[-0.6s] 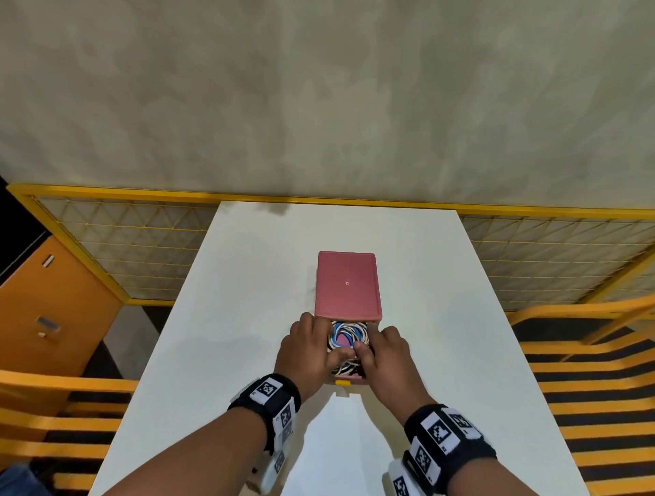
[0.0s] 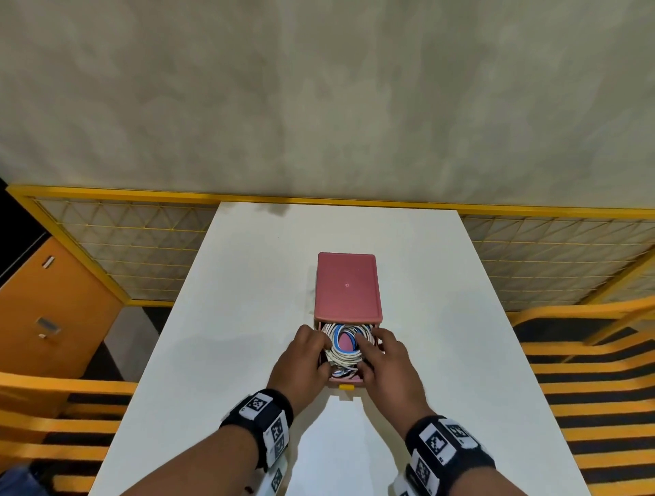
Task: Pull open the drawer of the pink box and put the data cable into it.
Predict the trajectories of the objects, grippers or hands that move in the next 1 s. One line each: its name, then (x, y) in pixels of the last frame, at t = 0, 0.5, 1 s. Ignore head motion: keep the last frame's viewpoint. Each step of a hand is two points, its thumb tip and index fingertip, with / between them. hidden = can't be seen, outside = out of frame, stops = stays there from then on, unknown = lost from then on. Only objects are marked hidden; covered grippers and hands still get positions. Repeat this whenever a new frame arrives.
pink drawer with yellow handle: (347, 366) (347, 366) (347, 346)
left hand: (328, 364)/(327, 348) (303, 395)/(325, 356) (324, 358)/(306, 306)
right hand: (364, 364)/(355, 336) (380, 393)/(360, 352) (368, 359)/(390, 316)

